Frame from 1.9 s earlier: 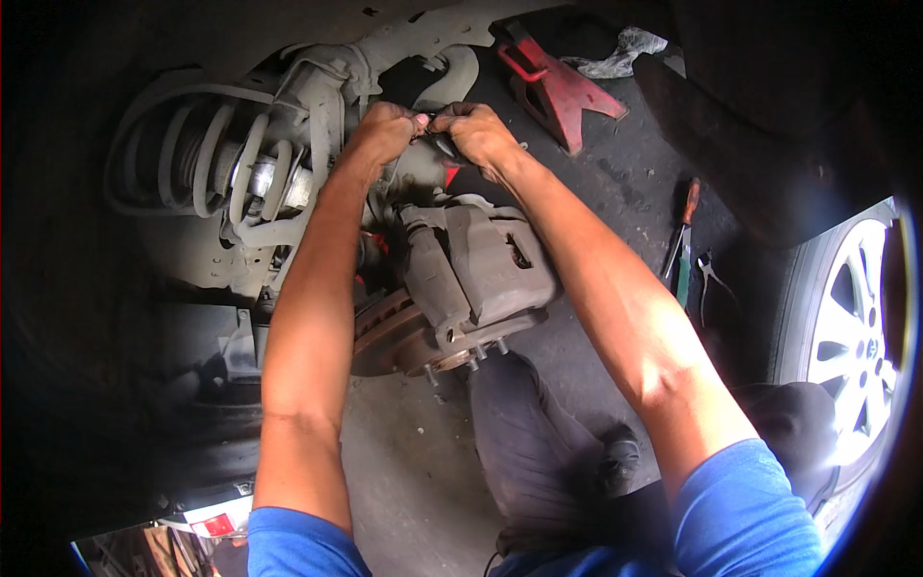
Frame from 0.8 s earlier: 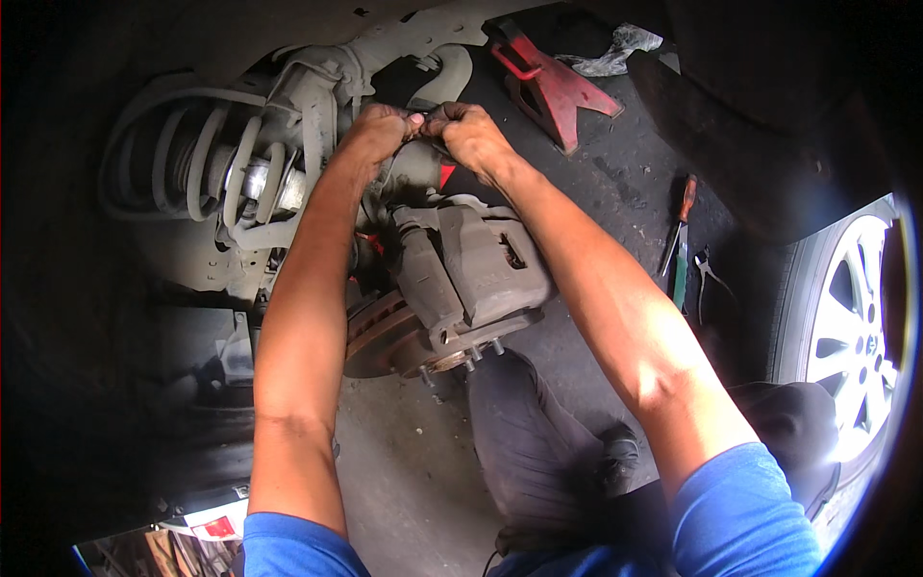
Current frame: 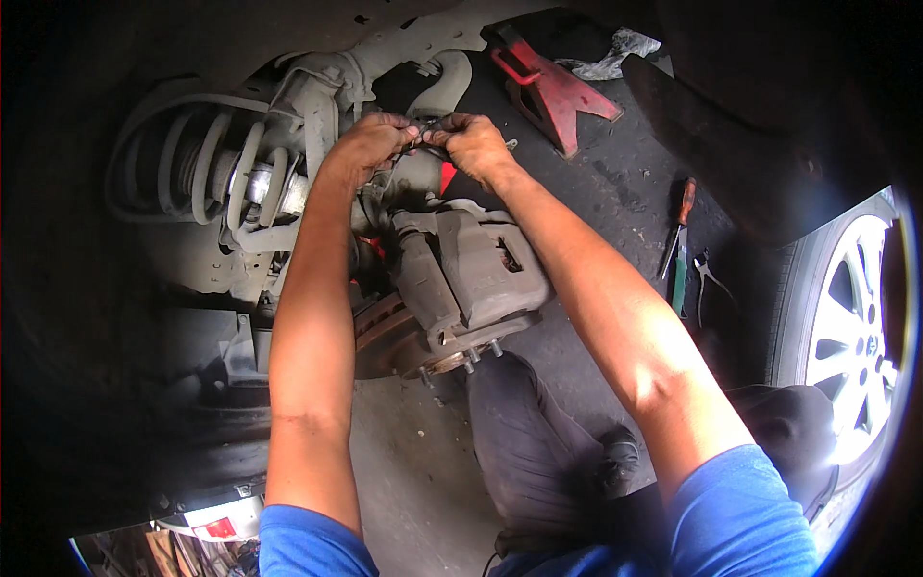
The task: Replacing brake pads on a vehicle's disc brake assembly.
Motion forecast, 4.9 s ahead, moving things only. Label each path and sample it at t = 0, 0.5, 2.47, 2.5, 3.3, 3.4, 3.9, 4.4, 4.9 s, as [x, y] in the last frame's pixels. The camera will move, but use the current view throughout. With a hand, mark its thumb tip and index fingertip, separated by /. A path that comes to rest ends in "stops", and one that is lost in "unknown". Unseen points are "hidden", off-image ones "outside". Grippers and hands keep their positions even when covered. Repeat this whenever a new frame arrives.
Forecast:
roll of black electrical tape: [454, 123] [457, 120] [443, 137] [443, 139] [439, 148] [438, 148] [438, 148] [437, 155] [440, 159]
right hand: [424, 138]/[435, 132] [428, 136]/[454, 134] [429, 108]/[421, 123] [427, 111]/[421, 125] [426, 122]/[420, 127] [426, 122]/[420, 126] [423, 124]/[420, 125] [421, 128]/[424, 133] [425, 134]/[429, 135]

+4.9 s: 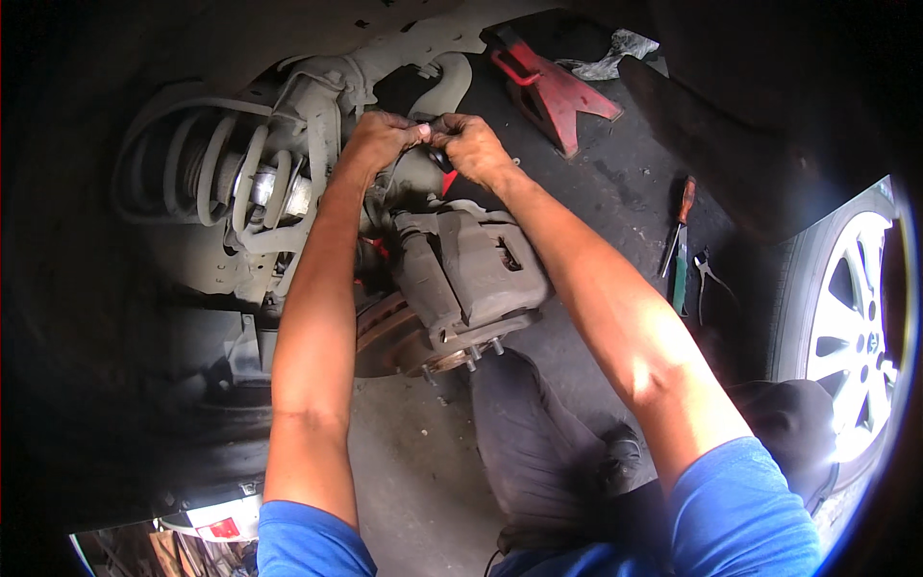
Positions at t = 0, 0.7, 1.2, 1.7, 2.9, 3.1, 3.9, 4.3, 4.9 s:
metal pliers: [707, 276] [707, 276] [707, 276] [707, 276] [697, 285] [696, 286] [695, 270] [558, 173] [487, 146]
grey sensor cable with bracket: [433, 121] [428, 135] [435, 113] [430, 112] [458, 130] [462, 130] stops
right hand: [426, 135]/[431, 136] [422, 143]/[429, 139] [425, 134]/[433, 131] [426, 139]/[431, 132] [661, 191]/[666, 191] [706, 253]/[714, 248] [697, 254]/[713, 246] [570, 157]/[567, 136] [483, 143]/[486, 145]

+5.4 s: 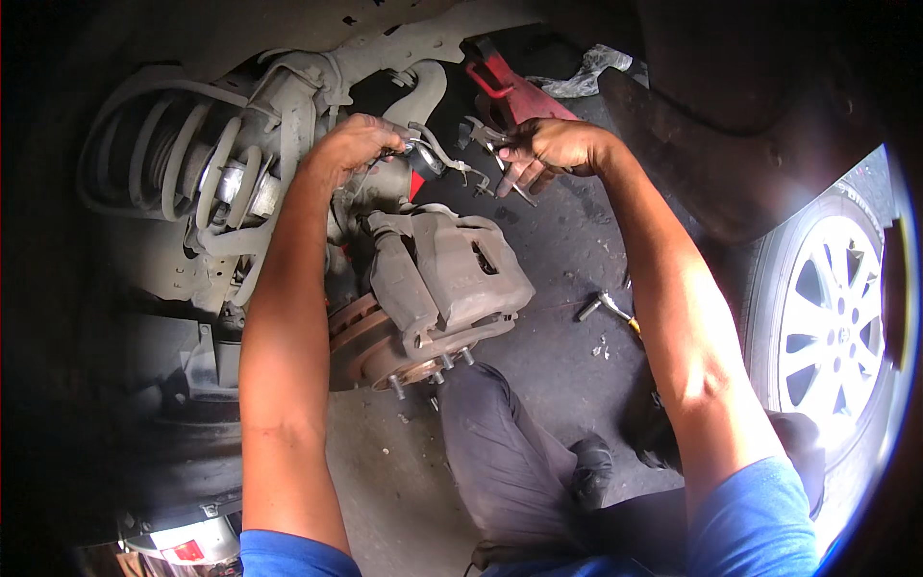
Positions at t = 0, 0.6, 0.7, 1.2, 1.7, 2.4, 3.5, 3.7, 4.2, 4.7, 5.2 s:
metal pliers: [498, 150] [454, 142] [456, 140] [471, 147] [457, 147] [454, 147] stops
grey sensor cable with bracket: [438, 149] [438, 150] [440, 149] [444, 165] stops
left hand: [405, 148]/[406, 140] [418, 136]/[408, 130] [416, 134]/[406, 130] [407, 121]/[397, 123] [409, 123]/[392, 120] [412, 123]/[400, 123] [412, 125]/[408, 131] stops
right hand: [497, 148]/[501, 158] [441, 150]/[439, 146] [442, 146]/[441, 142] [476, 160]/[470, 149] [458, 161]/[448, 148] [462, 158]/[451, 151] [445, 160]/[452, 138] [448, 160]/[458, 139] [475, 158]/[480, 153] [452, 158]/[460, 148] [456, 155]/[457, 143]

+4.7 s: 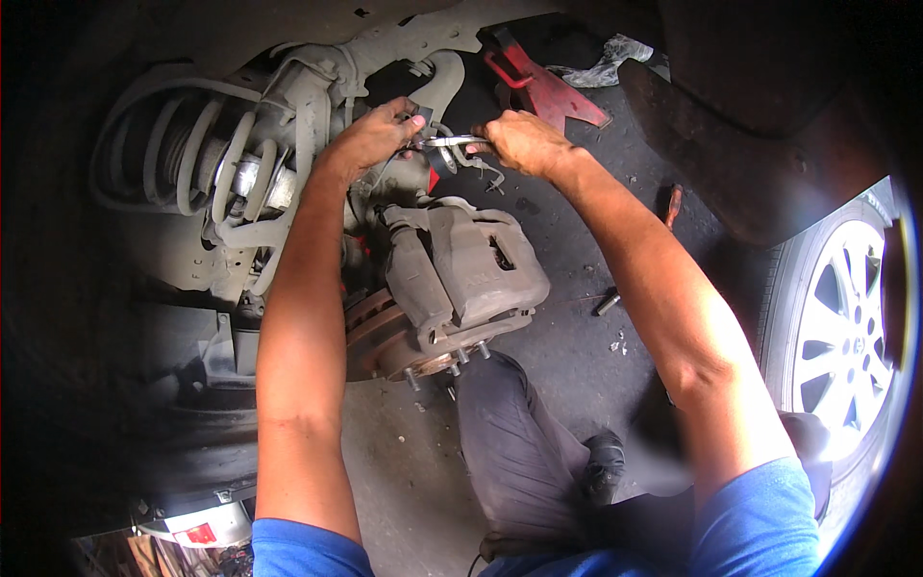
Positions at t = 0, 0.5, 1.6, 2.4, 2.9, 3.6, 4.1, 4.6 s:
metal pliers: [466, 141] [465, 140] [560, 235] [582, 331] stops
grey sensor cable with bracket: [461, 156] [464, 156] [457, 149] [458, 147] [440, 128] [435, 128] [442, 113] [442, 112]
left hand: [429, 116]/[425, 118] [429, 116]/[424, 120] [424, 112]/[421, 119] [420, 113]/[415, 117] [414, 110]/[409, 112] [417, 111]/[406, 109] [317, 284]/[300, 279] [429, 443]/[425, 445]
right hand: [470, 149]/[479, 138] [475, 146]/[476, 133] [554, 247]/[570, 248] [522, 178]/[532, 189] [440, 147]/[456, 133] [442, 142]/[434, 150] [445, 136]/[435, 135] [449, 137]/[439, 134]

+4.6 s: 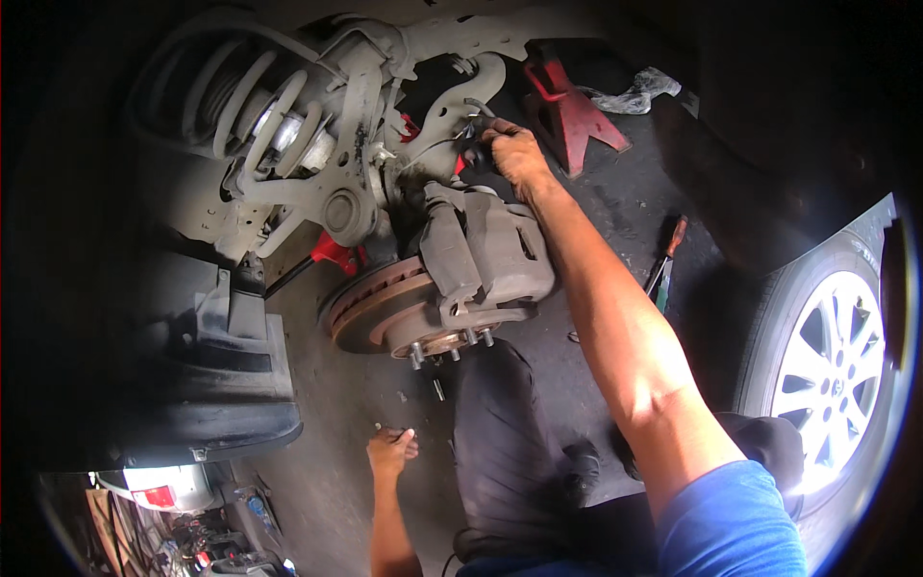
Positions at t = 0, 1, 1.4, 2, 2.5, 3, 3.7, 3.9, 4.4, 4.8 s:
roll of black electrical tape: [477, 149] [483, 135] [497, 131] [484, 138] [483, 151] [523, 183] [561, 280] [571, 308] stops
grey sensor cable with bracket: [480, 110] [475, 104] [472, 115] [470, 114] [471, 106] [476, 126] [486, 128] [485, 126] [482, 110] [477, 105]
left hand: [410, 431]/[405, 433] [457, 120]/[446, 123] [459, 119]/[449, 129] [460, 115]/[443, 128] [465, 115]/[454, 127] [449, 109]/[442, 116] [465, 125]/[455, 124] [464, 128]/[457, 127] [464, 131]/[460, 126] [453, 132]/[439, 124]
right hand: [484, 133]/[474, 129] [478, 129]/[478, 123] [471, 127]/[473, 124] [474, 133]/[469, 131] [470, 130]/[470, 132] [508, 182]/[521, 186] [560, 278]/[570, 256] [506, 146]/[518, 139] [477, 119]/[482, 132] [467, 117]/[474, 127]

